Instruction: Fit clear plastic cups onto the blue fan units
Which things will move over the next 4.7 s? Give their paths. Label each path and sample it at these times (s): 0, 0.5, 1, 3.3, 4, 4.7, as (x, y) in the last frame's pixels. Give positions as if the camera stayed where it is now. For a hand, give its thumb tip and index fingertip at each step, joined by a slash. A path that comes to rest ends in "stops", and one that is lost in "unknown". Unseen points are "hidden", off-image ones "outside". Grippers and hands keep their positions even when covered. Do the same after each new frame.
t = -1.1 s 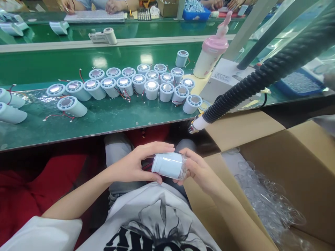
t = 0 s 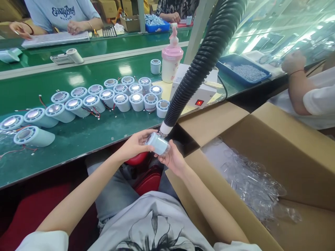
light blue fan unit: (157, 144) (148, 166) (126, 183) (113, 71) stops
clear plastic cup: (161, 146) (156, 165) (141, 178) (119, 72) stops
light blue fan unit: (122, 102) (122, 102) (122, 102) (108, 129) (133, 173) (145, 172)
clear plastic cup: hidden hidden hidden (190, 161) (150, 163) (148, 172)
left hand: (156, 149)/(158, 131) (149, 180)/(156, 149) (143, 189)/(149, 156) (119, 131)/(103, 129) (138, 168)/(141, 168) (145, 187)/(150, 159)
right hand: (169, 140)/(155, 144) (166, 149)/(155, 172) (156, 191)/(152, 170) (201, 156)/(184, 151) (150, 172)/(144, 169) (152, 160)/(158, 169)

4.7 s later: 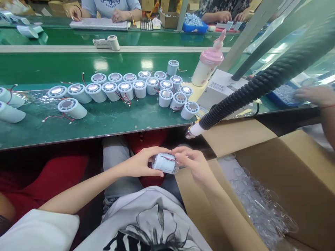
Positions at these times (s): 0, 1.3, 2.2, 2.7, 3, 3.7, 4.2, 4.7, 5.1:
light blue fan unit: (164, 163) (166, 168) (167, 169) (167, 167) (171, 161) (181, 140) (175, 158) (167, 158) (157, 156)
clear plastic cup: (170, 164) (172, 168) (172, 171) (172, 167) (174, 162) (185, 144) (178, 159) (178, 163) (185, 161)
left hand: (164, 178)/(171, 153) (161, 186)/(172, 152) (159, 186)/(172, 155) (161, 179)/(171, 153) (166, 170)/(173, 146) (178, 139)/(180, 130) (164, 166)/(172, 143) (160, 166)/(166, 144) (154, 166)/(153, 151)
right hand: (176, 154)/(179, 165) (177, 172)/(175, 158) (179, 152)/(167, 174) (185, 156)/(167, 169) (175, 177)/(180, 156) (180, 156)/(189, 139) (177, 179)/(182, 150) (179, 177)/(183, 151) (185, 175)/(192, 161)

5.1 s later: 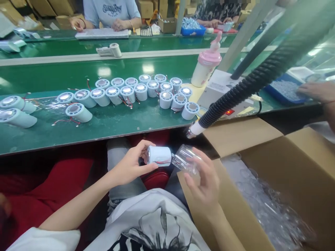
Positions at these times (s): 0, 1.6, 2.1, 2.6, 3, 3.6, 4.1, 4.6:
light blue fan unit: (159, 156) (44, 122) (44, 122) (44, 122) (44, 122) (44, 122) hidden hidden
clear plastic cup: (187, 160) hidden (165, 155) (166, 164) (167, 166) (168, 165) (170, 169) (171, 171)
light blue fan unit: (79, 112) (78, 114) (147, 168) (153, 160) (159, 164) (163, 164) (164, 168) (165, 170)
left hand: (157, 166)/(155, 151) (83, 121)/(86, 111) (155, 157)/(159, 163) (158, 155)/(161, 155) (161, 179)/(167, 155) (161, 178)/(167, 151) (160, 184)/(170, 154) (159, 186)/(170, 155)

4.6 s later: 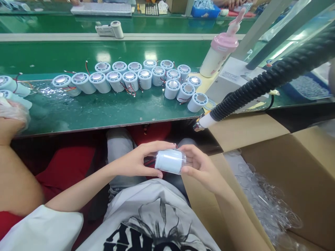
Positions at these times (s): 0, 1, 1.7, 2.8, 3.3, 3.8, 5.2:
clear plastic cup: (175, 162) (174, 163) (172, 161) hidden (136, 44) stops
light blue fan unit: (169, 161) (169, 163) (169, 160) hidden (136, 42) stops
light blue fan unit: (116, 82) (116, 82) (116, 82) (116, 82) (111, 82) (129, 134) (165, 156)
clear plastic cup: hidden hidden hidden hidden hidden (187, 169) (170, 156)
right hand: (180, 167)/(179, 152) (180, 148)/(172, 171) (177, 173)/(176, 148) unknown

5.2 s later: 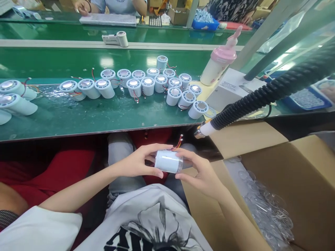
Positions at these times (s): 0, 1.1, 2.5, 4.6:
light blue fan unit: (167, 162) (171, 166) (175, 164) (152, 55)
clear plastic cup: (173, 162) (175, 168) (178, 165) (152, 57)
light blue fan unit: (134, 87) (134, 87) (134, 87) (143, 122)
left hand: (163, 177)/(173, 147) (162, 181)/(176, 152) (166, 177)/(176, 147) (144, 111)/(145, 116)
right hand: (177, 175)/(175, 155) (182, 158)/(179, 162) (182, 178)/(176, 155) (210, 171)/(204, 153)

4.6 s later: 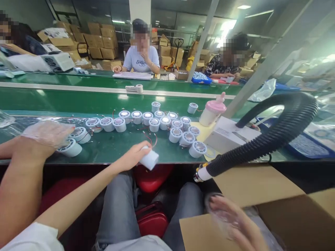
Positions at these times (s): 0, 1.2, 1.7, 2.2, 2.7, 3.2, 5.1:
light blue fan unit: (149, 158) (178, 208) (180, 215) (180, 218) (181, 219) (181, 219) (158, 106)
clear plastic cup: (222, 215) (184, 212) (185, 218) (185, 221) (187, 222) (186, 222) (158, 107)
left hand: (151, 149)/(151, 152) (176, 223)/(180, 190) (174, 239)/(185, 196) (170, 239)/(185, 199) (170, 241)/(186, 201) (173, 238)/(186, 202) (161, 112)/(151, 117)
right hand: (215, 226)/(206, 201) (186, 231)/(185, 206) (191, 228)/(189, 206) (193, 213)/(188, 207) (193, 200)/(188, 214) (192, 199)/(179, 227) unknown

